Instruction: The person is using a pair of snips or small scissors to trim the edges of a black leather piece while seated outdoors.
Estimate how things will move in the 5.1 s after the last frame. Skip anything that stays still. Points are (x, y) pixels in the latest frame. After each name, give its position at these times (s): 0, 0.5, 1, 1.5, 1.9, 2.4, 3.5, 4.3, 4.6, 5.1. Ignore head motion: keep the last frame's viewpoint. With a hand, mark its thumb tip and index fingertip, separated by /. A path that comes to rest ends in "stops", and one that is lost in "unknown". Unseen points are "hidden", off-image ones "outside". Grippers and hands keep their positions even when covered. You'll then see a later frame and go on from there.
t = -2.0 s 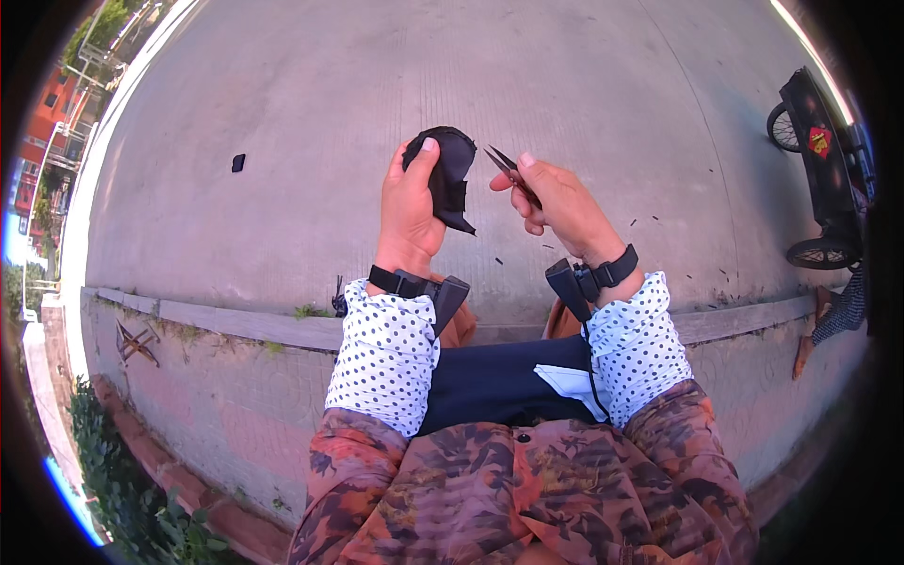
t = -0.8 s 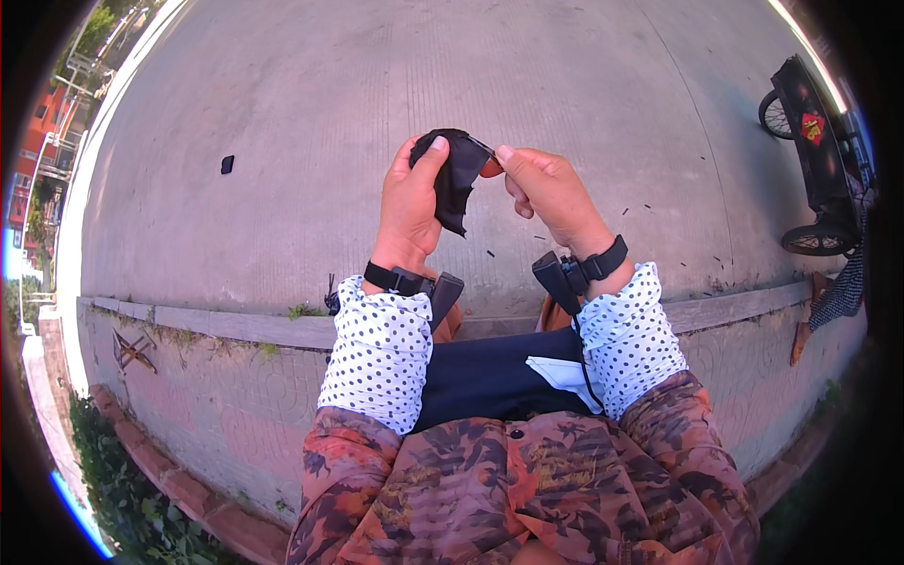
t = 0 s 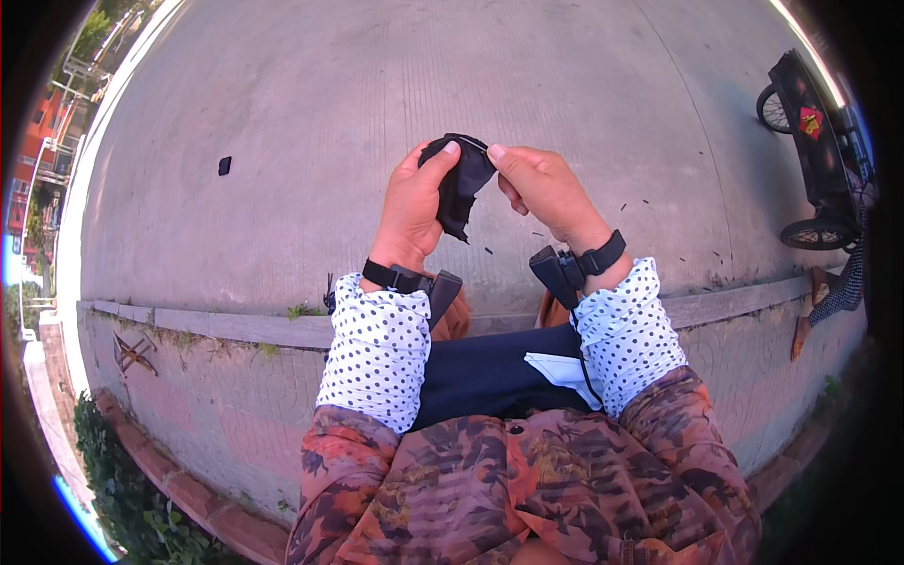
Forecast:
black leather piece: (463, 179) (461, 184) (457, 190) (462, 199) (459, 197) (467, 206) (472, 211) (474, 164) (500, 182) (520, 134)
red-handled thread snips: (484, 151) (482, 154) (485, 162) (493, 163) (494, 165) (489, 167) (588, 119) (549, 134) (533, 135) (520, 141)
left hand: (450, 144)/(455, 145) (452, 150)/(459, 148) (459, 156)/(462, 150) (470, 164)/(472, 160) (467, 163)/(470, 159) (481, 175)/(485, 167) (486, 178)/(481, 175) (449, 156)/(453, 153) (427, 149)/(433, 155) (469, 144)/(526, 164)
right hand: (496, 147)/(500, 184) (491, 154)/(502, 185) (501, 157)/(495, 182) (507, 159)/(501, 187) (506, 164)/(503, 191) (502, 169)/(500, 188) (557, 132)/(562, 138) (538, 151)/(540, 160) (521, 150)/(518, 157) (510, 156)/(500, 157)

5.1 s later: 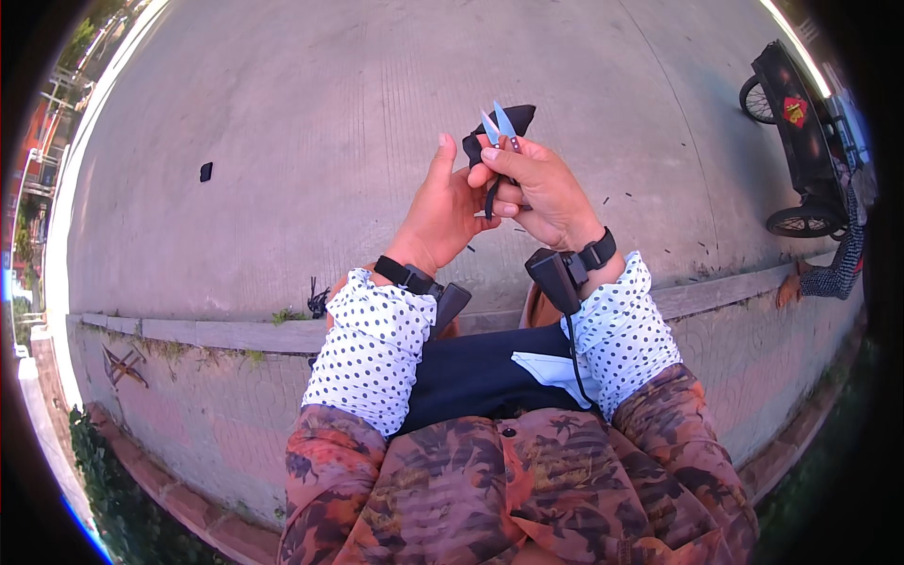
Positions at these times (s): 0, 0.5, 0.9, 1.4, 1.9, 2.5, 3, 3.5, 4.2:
black leather piece: (501, 127) (446, 149) (465, 191) (474, 191) (455, 199) (436, 181) (449, 196) (464, 199) (389, 159)
red-handled thread snips: (501, 134) (486, 151) (484, 150) (495, 150) (497, 152) (594, 185) (679, 249) (718, 293) (761, 313)
left hand: (450, 139)/(508, 158) (419, 142)/(431, 147) (429, 143)/(437, 140) (469, 175)/(481, 151) (451, 152)/(453, 156) (404, 135)/(406, 139) (393, 136)/(396, 140) (379, 140)/(381, 142) (360, 133)/(360, 136)
right hand: (492, 149)/(481, 151) (473, 167)/(473, 172) (472, 167)/(479, 179) (486, 173)/(491, 182) (478, 175)/(486, 183) (577, 207)/(584, 216) (662, 268)/(670, 275) (702, 304)/(707, 310) (749, 316)/(744, 320)

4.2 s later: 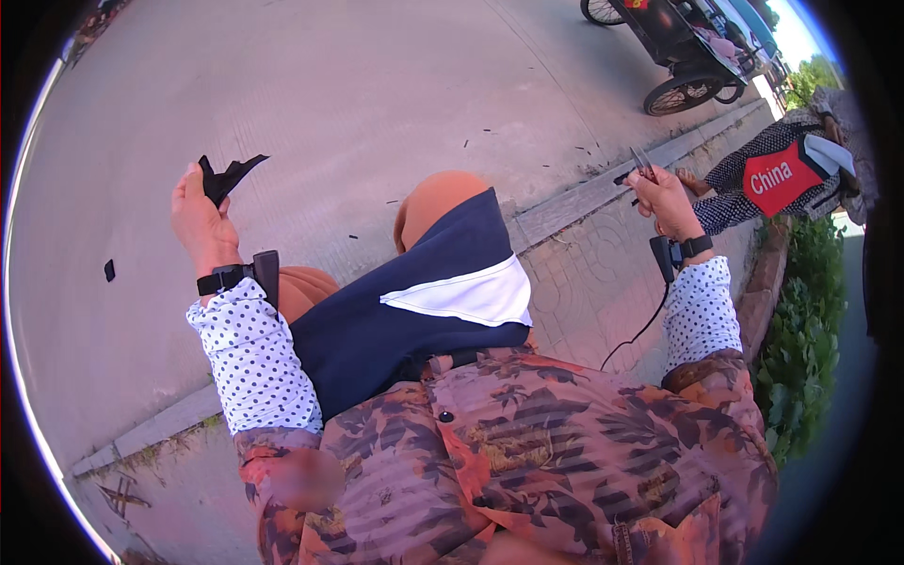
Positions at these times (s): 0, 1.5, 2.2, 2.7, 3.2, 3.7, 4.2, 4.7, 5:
black leather piece: (223, 178) (193, 181) (209, 201) (201, 196) (207, 184) (252, 198) (258, 201) (278, 164) (280, 160)
red-handled thread snips: (646, 168) (255, 234) (260, 256) (256, 250) (282, 144) (279, 132) (275, 135) (298, 107) (305, 102)
left hand: (191, 165)/(196, 169) (125, 183)/(136, 168) (160, 187)/(160, 192) (164, 175)/(166, 181) (161, 185)/(169, 184) (208, 182)/(214, 179) (203, 186)/(220, 180) (217, 178)/(225, 172) (248, 182)/(244, 175)
right hand: (634, 176)/(631, 182) (244, 263)/(242, 262) (254, 297)/(249, 291) (254, 293)/(229, 272) (263, 174)/(259, 174) (259, 169)/(260, 147) (264, 154)/(274, 167) (282, 120)/(292, 133) (290, 115)/(297, 129)

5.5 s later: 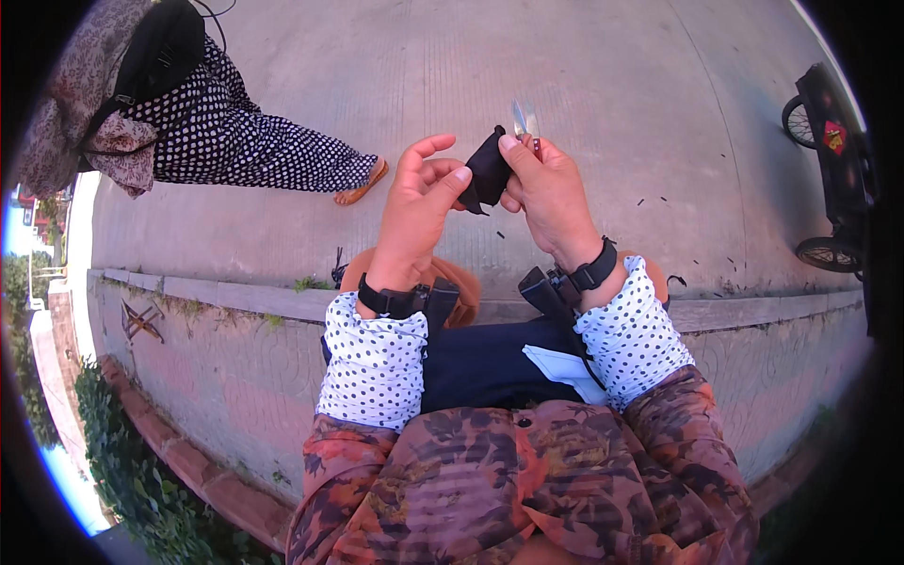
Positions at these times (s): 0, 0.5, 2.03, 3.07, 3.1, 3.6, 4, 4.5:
black leather piece: (484, 172) (489, 147) (470, 153) (466, 163) (468, 170) (477, 165) (466, 160) (451, 141)
red-handled thread snips: (527, 130) (539, 120) (519, 128) (518, 131) (517, 131) (535, 121) (536, 123) (514, 147)
left hand: (466, 170)/(452, 143) (456, 158)/(448, 139) (471, 169)/(454, 126) (433, 159)/(441, 133) (434, 157)/(441, 132) (455, 161)/(451, 131) (439, 155)/(433, 121) (428, 149)/(415, 115)
right hand: (509, 137)/(510, 154) (523, 127)/(530, 147) (507, 136)/(505, 152) (498, 141)/(496, 152) (498, 141)/(495, 151) (516, 131)/(503, 141) (515, 134)/(504, 138) (484, 161)/(491, 169)

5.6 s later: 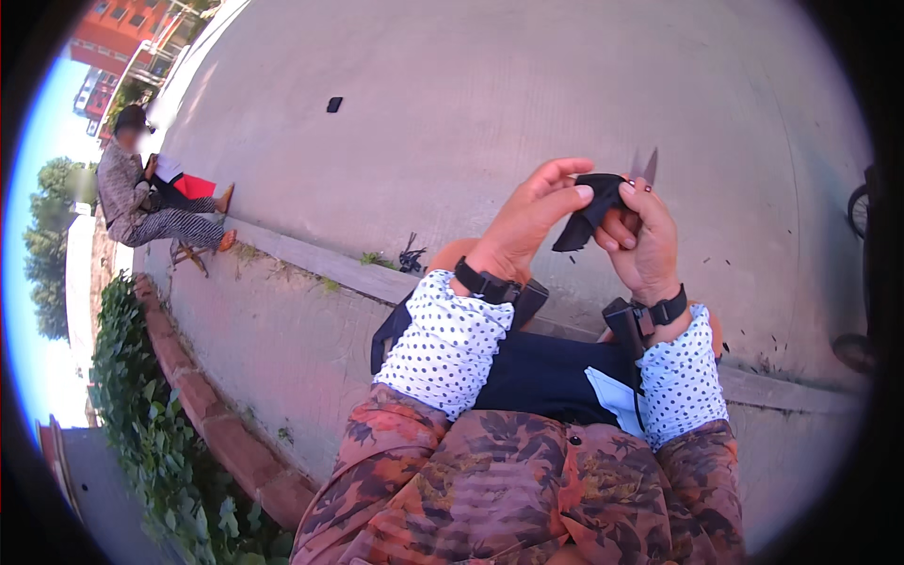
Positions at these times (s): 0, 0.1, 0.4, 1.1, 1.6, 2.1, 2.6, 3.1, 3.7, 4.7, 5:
black leather piece: (590, 206) (603, 216) (579, 194) (581, 200) (579, 206) (578, 207) (582, 209) (553, 190) (524, 167) (541, 176) (546, 179)
red-handled thread snips: (641, 177) (656, 180) (631, 170) (642, 167) (634, 173) (634, 175) (632, 173) (622, 173) (573, 220) (577, 224) (581, 214)
left hand: (579, 187)/(586, 168) (600, 194)/(604, 187) (565, 176)/(562, 175) (547, 154)/(559, 167) (568, 169)/(569, 172) (561, 165)/(568, 172) (578, 184)/(576, 184) (548, 161)/(551, 161) (501, 134)/(514, 150) (523, 141)/(532, 148) (530, 142)/(539, 147)
right hand: (630, 184)/(621, 189) (642, 186)/(634, 191) (614, 182)/(613, 180) (625, 175)/(617, 184) (611, 179)/(606, 182) (610, 178)/(603, 185) (608, 178)/(600, 182) (598, 180)/(588, 182) (586, 213)/(550, 232) (586, 207)/(556, 226) (593, 197)/(557, 222)

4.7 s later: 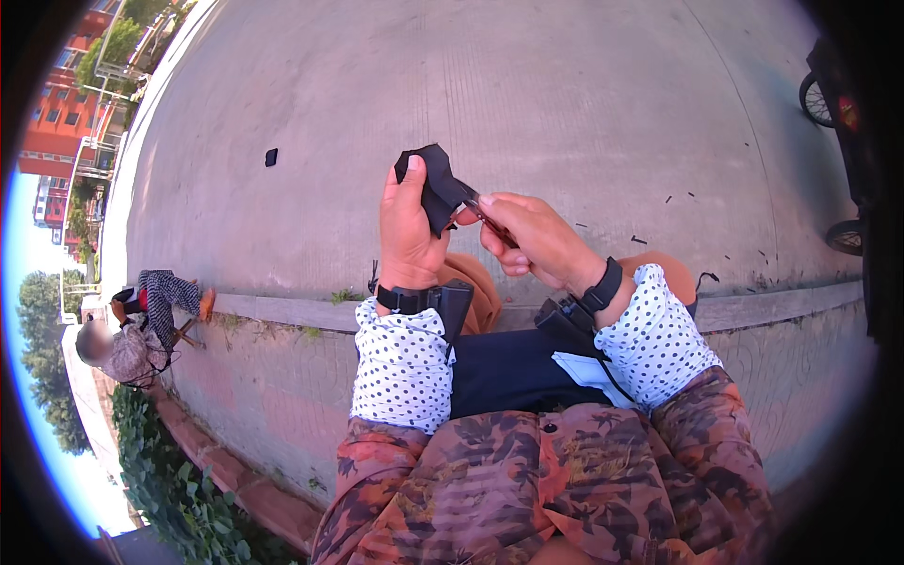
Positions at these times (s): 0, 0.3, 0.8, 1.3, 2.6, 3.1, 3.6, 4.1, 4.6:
black leather piece: (439, 184) (445, 184) (446, 182) (439, 184) (441, 185) (452, 187) (454, 186) (446, 187) (458, 192)
red-handled thread snips: (487, 219) (488, 207) (485, 197) (485, 197) (489, 204) (492, 201) (482, 177) (484, 187) (484, 178)
left hand: (409, 157)/(424, 159) (416, 156)/(430, 156) (416, 158)/(428, 157) (411, 157)/(423, 158) (414, 159)/(432, 161) (423, 158)/(444, 161) (429, 159)/(443, 159) (424, 158)/(442, 159) (442, 164)/(453, 164)
right hand: (490, 199)/(468, 227) (495, 187)/(468, 222) (495, 184)/(477, 214) (495, 184)/(475, 215) (495, 185)/(477, 221) (494, 175)/(484, 209) (494, 175)/(487, 202) (493, 178)/(482, 205) (495, 171)/(482, 200)

